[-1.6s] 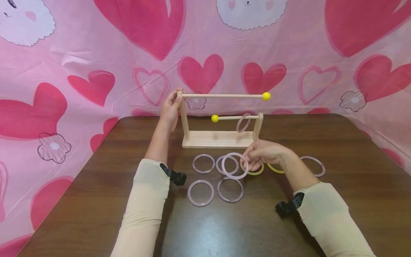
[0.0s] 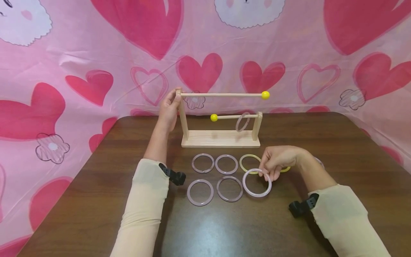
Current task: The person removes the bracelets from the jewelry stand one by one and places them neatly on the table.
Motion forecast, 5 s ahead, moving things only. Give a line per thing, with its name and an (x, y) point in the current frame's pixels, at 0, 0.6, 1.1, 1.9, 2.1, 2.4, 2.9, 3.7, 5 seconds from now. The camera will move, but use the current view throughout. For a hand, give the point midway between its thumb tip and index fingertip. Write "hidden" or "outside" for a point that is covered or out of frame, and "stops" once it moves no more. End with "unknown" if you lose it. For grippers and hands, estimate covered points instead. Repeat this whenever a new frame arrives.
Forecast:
right hand: (266, 176) (269, 179) (270, 181) (270, 180) (269, 178) (268, 176) (266, 171) (253, 153) (242, 131)

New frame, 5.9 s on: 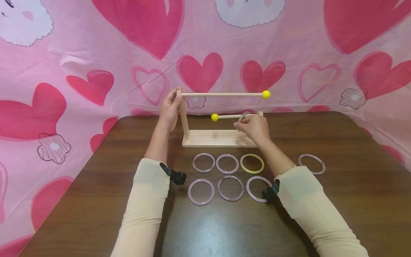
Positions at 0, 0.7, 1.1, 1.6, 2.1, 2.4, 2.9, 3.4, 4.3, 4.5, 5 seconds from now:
translucent dusty pink bracelet: (244, 121) (242, 121) (241, 121) (240, 120) (238, 120) (235, 120) (232, 120) (227, 120) (222, 121) (220, 120) (217, 120)
right hand: (237, 125) (242, 125) (243, 125) (243, 124) (240, 124) (238, 123) (234, 123) (230, 124) (224, 123) stops

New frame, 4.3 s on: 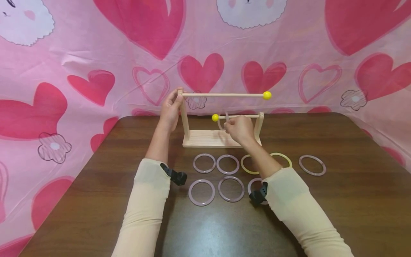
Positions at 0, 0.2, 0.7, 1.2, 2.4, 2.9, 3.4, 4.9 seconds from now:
translucent dusty pink bracelet: (223, 121) (221, 121) (218, 120) (216, 120) (222, 124) (229, 123) (238, 125) (251, 134)
right hand: (225, 124) (223, 123) (222, 123) (222, 123) (230, 126) (239, 125) (246, 127) (262, 134)

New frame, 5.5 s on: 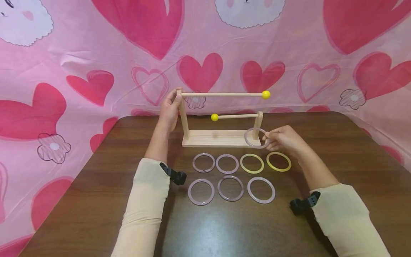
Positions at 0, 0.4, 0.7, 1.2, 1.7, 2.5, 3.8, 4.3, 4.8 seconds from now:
translucent dusty pink bracelet: (257, 138) (264, 142) (270, 147) (278, 158) (289, 171) (294, 187) (293, 191) stops
right hand: (267, 138) (273, 142) (279, 146) (287, 156) (296, 168) (299, 182) stops

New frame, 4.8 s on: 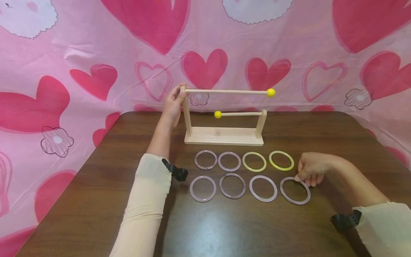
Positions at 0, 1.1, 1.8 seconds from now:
right hand: (302, 183) (305, 175) unknown

